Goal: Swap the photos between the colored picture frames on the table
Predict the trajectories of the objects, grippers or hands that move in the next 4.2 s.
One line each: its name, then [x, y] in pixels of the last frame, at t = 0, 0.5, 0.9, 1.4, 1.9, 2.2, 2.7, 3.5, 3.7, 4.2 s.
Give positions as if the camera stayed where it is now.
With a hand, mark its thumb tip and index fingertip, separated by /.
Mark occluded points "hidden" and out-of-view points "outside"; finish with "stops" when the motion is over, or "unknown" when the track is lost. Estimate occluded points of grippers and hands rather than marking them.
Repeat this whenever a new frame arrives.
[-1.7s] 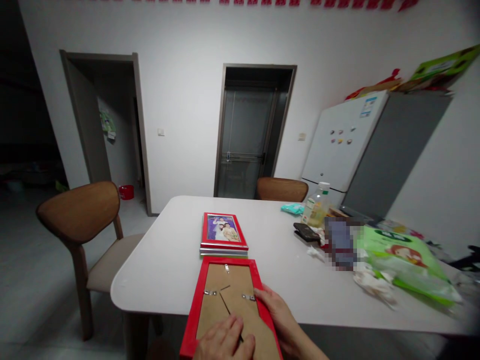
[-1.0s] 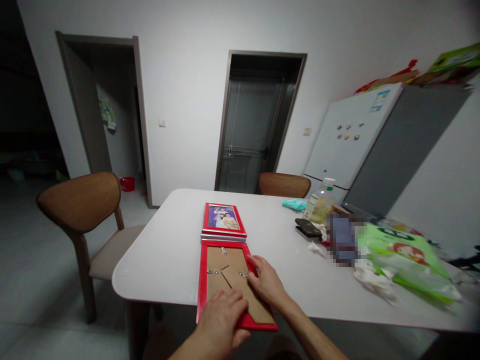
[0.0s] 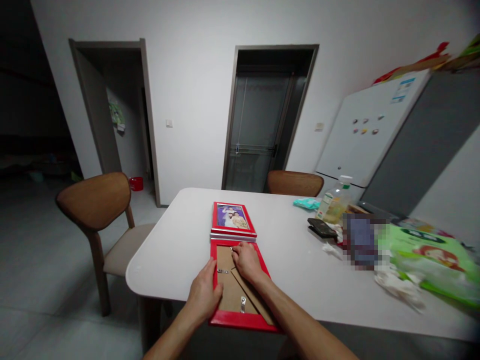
red picture frame: [239, 281] [239, 280] [239, 281] [239, 281] [241, 281] [243, 281] [243, 281] [244, 278] [249, 278] [252, 283]
brown backing board with stand: [239, 280] [238, 278] [238, 280] [240, 280] [240, 278] [229, 270] [178, 270] stops
photo of couple in red dress and dark suit: hidden hidden hidden hidden hidden [248, 275] [248, 275] [245, 270] [230, 251] [212, 276]
left hand: [218, 281]/[217, 259] [218, 279]/[216, 259] [217, 281]/[217, 259] [217, 283]/[218, 258] [222, 278]/[218, 259] [215, 264]/[216, 264] [171, 260]/[172, 263] [255, 300]/[257, 271] [222, 278]/[226, 255] [192, 294]/[192, 277]
right hand: [233, 250]/[231, 252] [221, 268]/[220, 265] [224, 267]/[222, 264] [240, 301]/[233, 293] [247, 279]/[239, 263] [232, 274]/[227, 258] [260, 276]/[257, 264] [262, 262]/[266, 245] [264, 264]/[266, 246] [273, 271]/[271, 261]

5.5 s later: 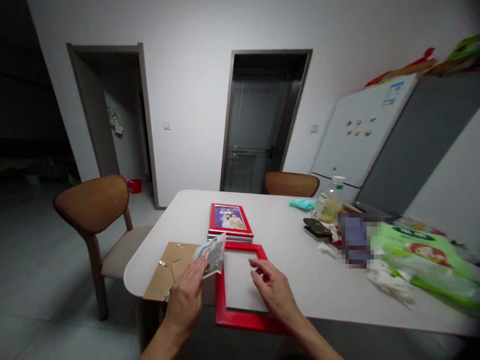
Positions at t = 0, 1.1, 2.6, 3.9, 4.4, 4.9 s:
brown backing board with stand: [175, 271] [175, 271] [233, 281] [242, 279] stops
photo of couple in red dress and dark suit: [209, 257] [245, 277] [247, 274] hidden hidden hidden
left hand: [198, 280]/[210, 263] [237, 323]/[238, 295] [226, 320]/[226, 287] [242, 332]/[238, 296] [243, 331]/[238, 301] [240, 333]/[236, 296]
right hand: [252, 272]/[247, 263] [259, 263]/[252, 257] [260, 310]/[246, 287] [260, 280]/[257, 278] [254, 317]/[243, 313] [244, 297]/[234, 283]

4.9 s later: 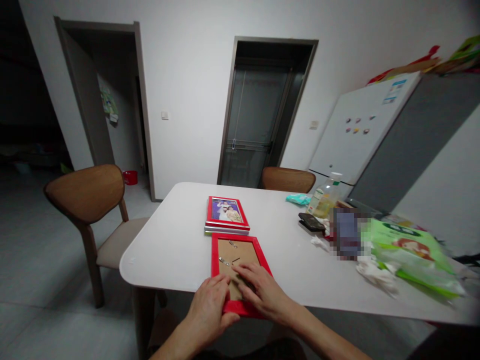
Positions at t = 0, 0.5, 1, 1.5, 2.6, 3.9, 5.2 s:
red picture frame: [241, 272] [240, 274] [240, 270] [241, 274] [303, 260] [300, 265] [300, 265]
red picture frame: [227, 212] [227, 212] [227, 212] [227, 212] [227, 212] [241, 254] [231, 274]
brown backing board with stand: hidden hidden hidden hidden hidden [242, 252] [230, 273]
left hand: [235, 319]/[232, 285] [234, 321]/[231, 284] [232, 320]/[229, 282] [250, 318]/[252, 288] [287, 293]/[289, 270] [242, 291]/[246, 265] [232, 331]/[229, 301]
right hand: [240, 286]/[230, 273] [230, 267]/[221, 266] [232, 239]/[234, 243] [267, 247]/[263, 246] unknown

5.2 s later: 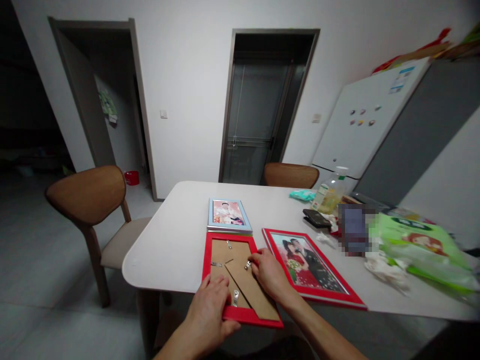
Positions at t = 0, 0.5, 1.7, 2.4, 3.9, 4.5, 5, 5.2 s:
brown backing board with stand: [235, 274] [233, 271] [234, 273] [234, 266] [171, 261] stops
purple wedding photo with cream card back: hidden hidden hidden hidden [224, 247] [204, 267] stops
left hand: [239, 334]/[234, 303] [233, 330]/[226, 304] [234, 334]/[228, 305] [224, 290]/[216, 261] [227, 274]/[236, 245] [185, 278]/[183, 259] [192, 306]/[211, 275] [195, 295]/[212, 276]
right hand: [254, 263]/[248, 259] [235, 299]/[229, 300] [228, 248]/[227, 242] [241, 269]/[235, 253] [253, 254]/[259, 238] [261, 265]/[260, 258] [249, 267]/[247, 256] [249, 270]/[246, 258]

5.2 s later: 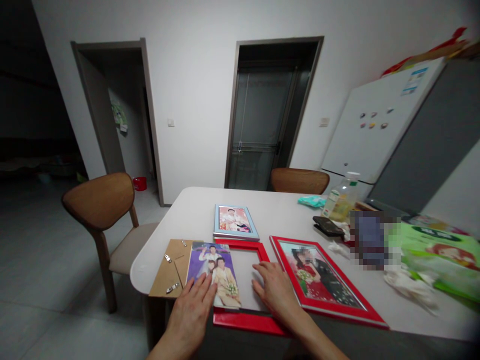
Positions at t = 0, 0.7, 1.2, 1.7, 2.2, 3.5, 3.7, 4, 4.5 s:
brown backing board with stand: [177, 268] [177, 268] [177, 268] [177, 268] [180, 269] [244, 279] stops
purple wedding photo with cream card back: [213, 274] [243, 267] [250, 276] [247, 277] [246, 279] hidden hidden hidden hidden
left hand: [202, 303]/[219, 284] [223, 276]/[219, 260] [236, 318]/[240, 292] [239, 320]/[239, 294] [162, 297]/[166, 275] [244, 335]/[237, 300] stops
right hand: [257, 279]/[253, 266] [261, 256]/[256, 247] [258, 259]/[250, 250] [255, 259]/[260, 261] [198, 283]/[200, 267] [263, 285]/[255, 276] [262, 274]/[258, 275] [266, 274]/[260, 276] [251, 315]/[241, 314]

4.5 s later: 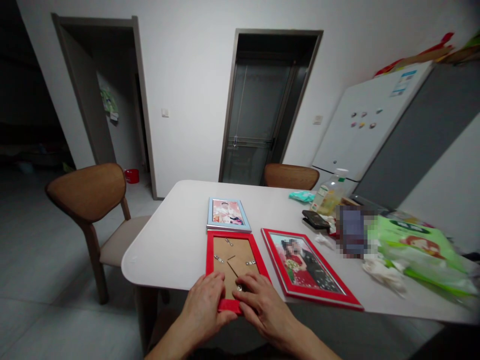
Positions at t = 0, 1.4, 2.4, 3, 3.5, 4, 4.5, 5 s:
red picture frame: [235, 271] [237, 270] [236, 262] [216, 274] [239, 278] [306, 258] [305, 258] [310, 259]
purple wedding photo with cream card back: hidden hidden hidden [216, 272] [239, 275] [306, 256] [304, 256] [310, 258]
left hand: [234, 319]/[229, 288] [233, 322]/[226, 280] [242, 294]/[255, 271] [194, 292]/[181, 270] [217, 301]/[212, 281] [295, 275]/[291, 263] [271, 265]/[263, 252] [220, 237]/[218, 236]
right hand: [241, 302]/[231, 301] [228, 238]/[231, 240] [266, 253]/[260, 249] [239, 279]/[237, 262] [265, 287]/[262, 265] [330, 255]/[325, 247] [299, 245]/[296, 237] [225, 234]/[222, 230]

